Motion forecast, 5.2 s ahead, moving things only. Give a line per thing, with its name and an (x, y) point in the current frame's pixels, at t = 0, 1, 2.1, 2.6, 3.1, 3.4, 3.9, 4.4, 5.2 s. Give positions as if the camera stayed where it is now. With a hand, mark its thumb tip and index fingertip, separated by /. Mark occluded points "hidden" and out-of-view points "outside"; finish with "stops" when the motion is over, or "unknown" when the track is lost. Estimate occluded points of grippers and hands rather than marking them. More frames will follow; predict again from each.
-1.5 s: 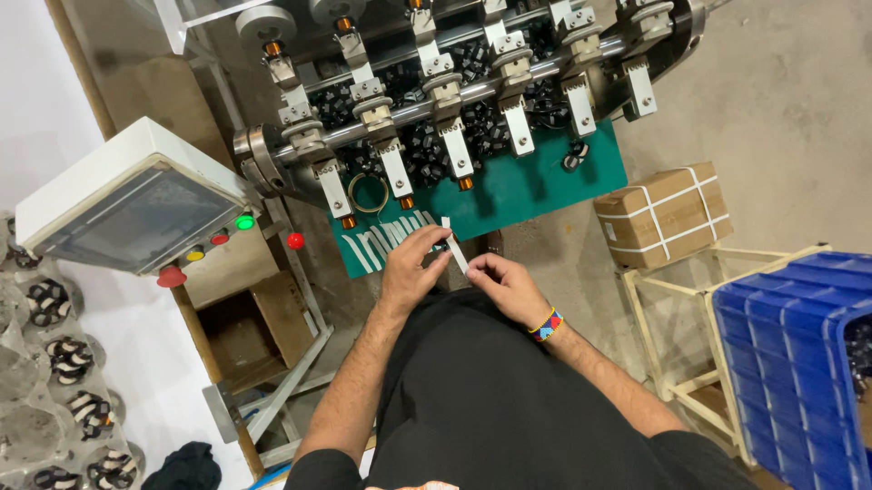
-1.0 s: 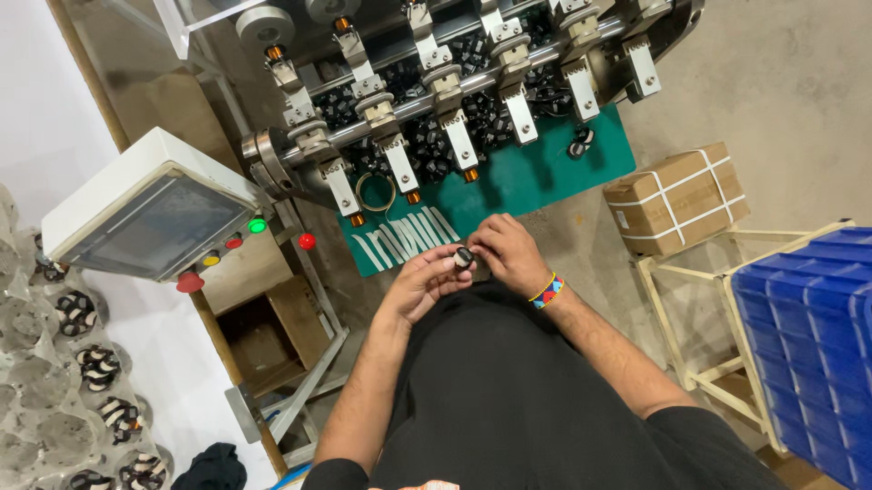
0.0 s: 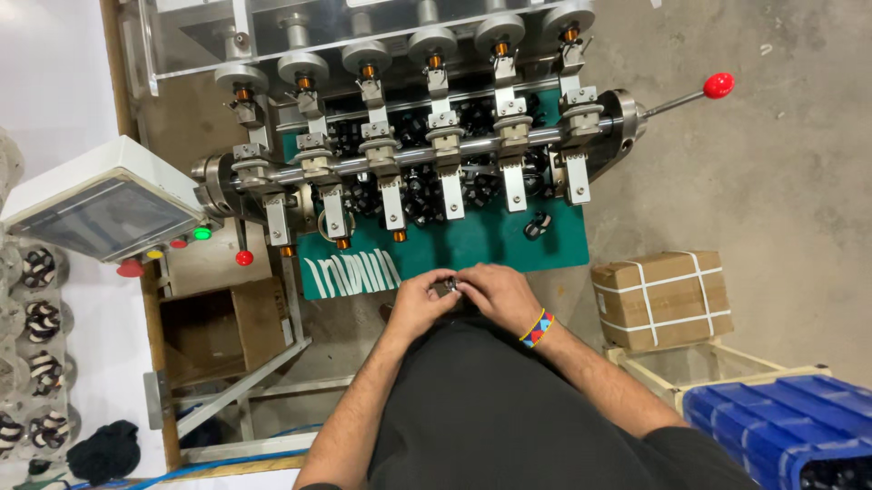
copper coil on black bobbin: (447, 286) (506, 236) stops
copper coil on black bobbin: (399, 234) (399, 234) (382, 287) (399, 286) (371, 288) (347, 321) (339, 292) (357, 302) (407, 293)
white tape strip: hidden hidden (379, 264) (379, 264) (379, 264) (379, 264) (349, 300) (373, 315) (409, 293)
left hand: (455, 293)/(453, 274) (387, 218)/(384, 213) (382, 301)/(385, 277) (403, 300)/(406, 277) (378, 298)/(369, 280) (356, 332)/(346, 314) (351, 309)/(341, 279) (367, 312)/(369, 290) (404, 303)/(405, 259)
right hand: (463, 289)/(459, 277) (491, 258)/(490, 236) (407, 283)/(402, 312) (416, 290)/(421, 293) (407, 301)/(402, 288) (377, 254)/(375, 242) (362, 309)/(360, 295) (387, 323)/(397, 302) (417, 307)/(411, 283)

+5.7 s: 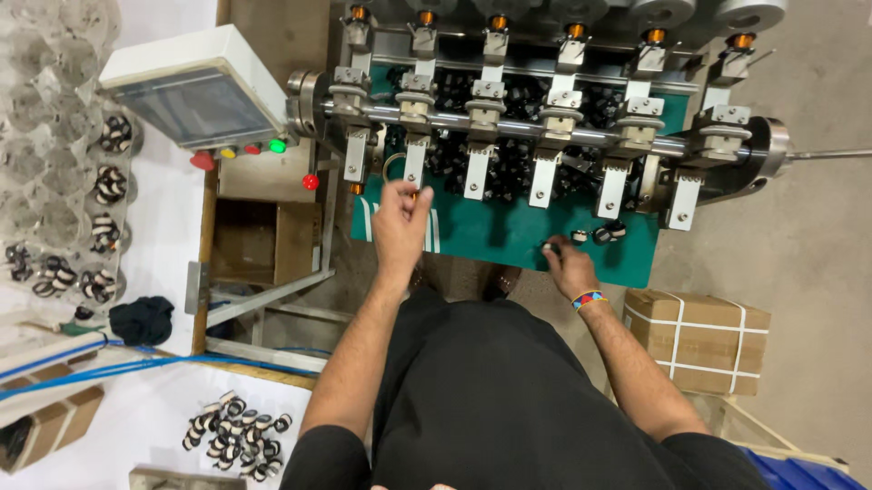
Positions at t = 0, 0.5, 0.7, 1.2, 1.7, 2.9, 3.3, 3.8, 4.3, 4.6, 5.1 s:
copper coil on black bobbin: (550, 248) (571, 239) stops
copper coil on black bobbin: (413, 195) (413, 195) (413, 195) (395, 260) (418, 228) (377, 260) (381, 248) (397, 246) (433, 264) (472, 272) (558, 241)
white tape strip: (436, 231) (436, 231) (436, 231) (436, 231) (436, 231) (436, 231) (405, 266) (428, 262) (445, 263) (478, 269) hidden
left hand: (437, 198)/(423, 190) (394, 197)/(395, 197) (428, 218)/(434, 218) (396, 276)/(407, 250) (424, 240)/(432, 219) (390, 272)/(383, 253) (398, 263)/(396, 227) (412, 259)/(423, 238) (432, 278)/(445, 246) (468, 279)/(473, 232) (381, 183)/(352, 160)
right hand: (541, 245)/(546, 236) (491, 242)/(496, 224) (432, 207)/(428, 200) (429, 252)/(426, 283) (442, 269)/(439, 277) (421, 211)/(423, 207) (400, 262)/(400, 244) (434, 285)/(433, 285) (460, 263)/(458, 252) (479, 282)/(478, 262) (550, 230)/(563, 221)

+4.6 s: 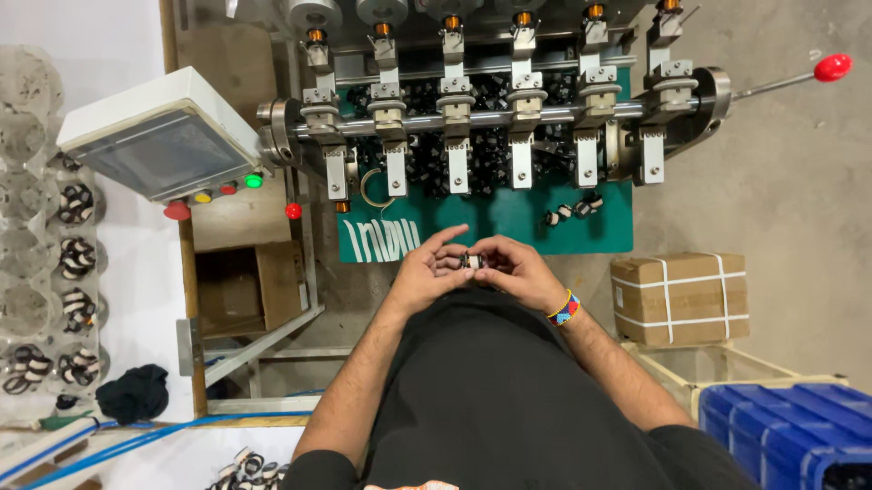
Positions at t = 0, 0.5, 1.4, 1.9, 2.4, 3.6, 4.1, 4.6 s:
copper coil on black bobbin: (473, 261) (542, 222) hidden hidden hidden hidden hidden hidden
copper coil on black bobbin: (342, 207) (342, 217) (341, 234) (374, 255) (423, 264) (350, 267) (380, 262) (411, 266)
white tape strip: (416, 235) (416, 235) (416, 235) (416, 235) (416, 235) (396, 265) (412, 277) (426, 266)
left hand: (467, 273)/(462, 227) (363, 197)/(330, 181) (362, 250)/(360, 233) (387, 269)/(390, 245) (423, 270)/(428, 251) (371, 279)/(362, 261) (401, 274)/(405, 250) (412, 268)/(428, 257)
right hand: (479, 273)/(473, 254) (530, 214)/(541, 204) (360, 215)/(359, 236) (410, 245)/(409, 279) (442, 249)/(443, 247) (397, 255)/(398, 249) (418, 277)/(428, 257) (433, 266)/(434, 260)

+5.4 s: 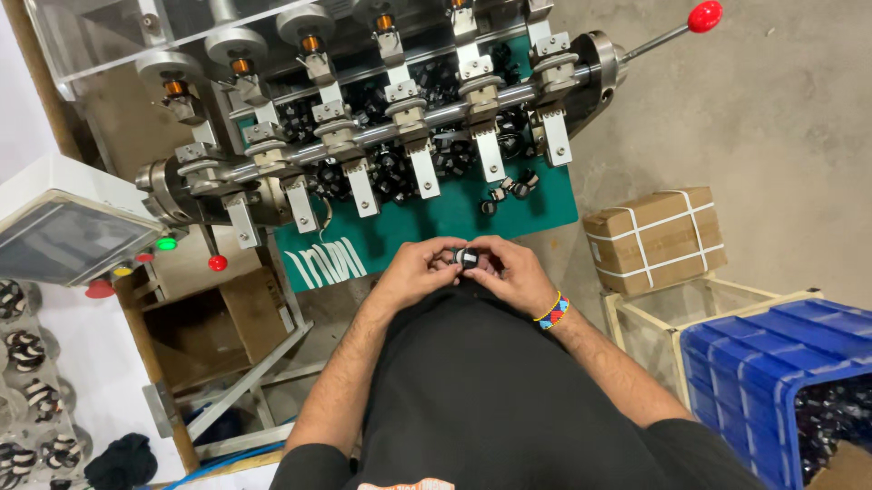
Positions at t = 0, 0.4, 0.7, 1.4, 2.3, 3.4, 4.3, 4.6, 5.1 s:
copper coil on black bobbin: (467, 257) (496, 270) (500, 251) (498, 243) (490, 243) (528, 208) stops
handful of black bobbins: hidden hidden hidden hidden hidden hidden (385, 203) (383, 209) (404, 238)
left hand: (456, 267)/(464, 242) (485, 274)/(495, 264) (486, 268)/(488, 241) (496, 255)/(497, 228) (494, 251)/(488, 233) (426, 196)/(373, 159) (409, 197)/(392, 174) (382, 183)/(367, 172) (413, 218)/(402, 205)
right hand: (470, 272)/(471, 246) (497, 283)/(494, 257) (504, 261)/(501, 239) (503, 252)/(503, 234) (501, 244)/(496, 232) (520, 214)/(545, 185) (531, 302)/(532, 299) (519, 291)/(523, 287) (418, 252)/(423, 240)

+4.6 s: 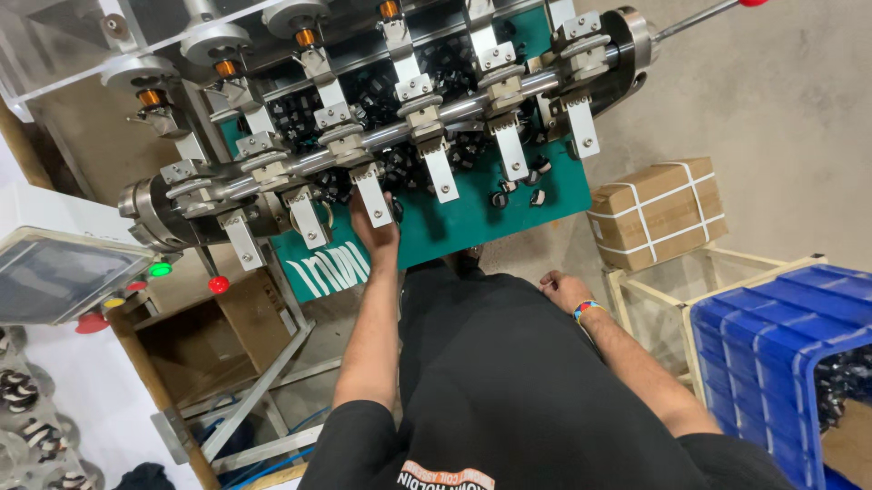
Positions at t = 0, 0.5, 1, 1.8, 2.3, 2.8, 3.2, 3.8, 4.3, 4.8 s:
handful of black bobbins: (390, 210) (414, 238) (398, 251) (466, 249) (465, 229) (507, 222) (455, 256) (460, 231) (402, 274) (398, 252)
empty black bobbin: hidden hidden hidden (497, 222) (579, 165) (579, 157) stops
empty black bobbin: hidden hidden hidden hidden hidden (525, 213) (517, 183) stops
empty black bobbin: hidden hidden hidden hidden hidden hidden hidden (473, 228) (449, 209) (449, 206)
left hand: (386, 181)/(370, 171) (422, 217)/(409, 203) (384, 211)/(421, 216) (476, 216)/(487, 232) (478, 223)/(466, 206) (515, 223)/(512, 197) (455, 222)/(451, 214) (474, 237)/(460, 215) (401, 237)/(410, 233) (395, 225)/(402, 220)
right hand: (533, 282)/(536, 276) (429, 251)/(433, 237) (445, 248)/(434, 238) (491, 231)/(492, 215) (561, 166)/(553, 160) (514, 210)/(503, 203) (508, 184)/(498, 182) (470, 228)/(462, 222) (455, 195)/(447, 195) (423, 252)/(421, 233)

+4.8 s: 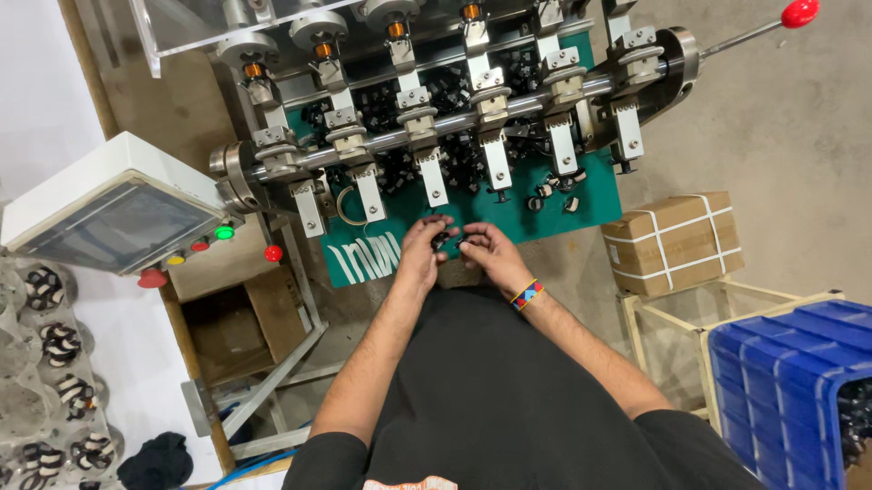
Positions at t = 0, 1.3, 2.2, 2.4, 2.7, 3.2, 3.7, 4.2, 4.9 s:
handful of black bobbins: (439, 244) (388, 256) (371, 263) (372, 263) hidden hidden hidden hidden hidden
empty black bobbin: (454, 238) (441, 213) stops
empty black bobbin: hidden (392, 250) (381, 228) stops
empty black bobbin: hidden hidden hidden hidden (368, 272) (323, 243) stops
left hand: (439, 217)/(444, 214) (409, 255)/(406, 241) (371, 255)/(375, 241) (367, 255)/(370, 246) (356, 262)/(365, 246) (337, 275)/(345, 275) (295, 255)/(342, 250) (325, 325)/(326, 341) (362, 285)/(365, 301)
right hand: (463, 245)/(462, 228) (436, 226)/(424, 229) (394, 222)/(397, 220) (395, 218)/(396, 219) (369, 279)/(364, 266) (330, 233)/(332, 234) (424, 278)/(431, 268) (507, 303)/(513, 310) (521, 276)/(518, 273)

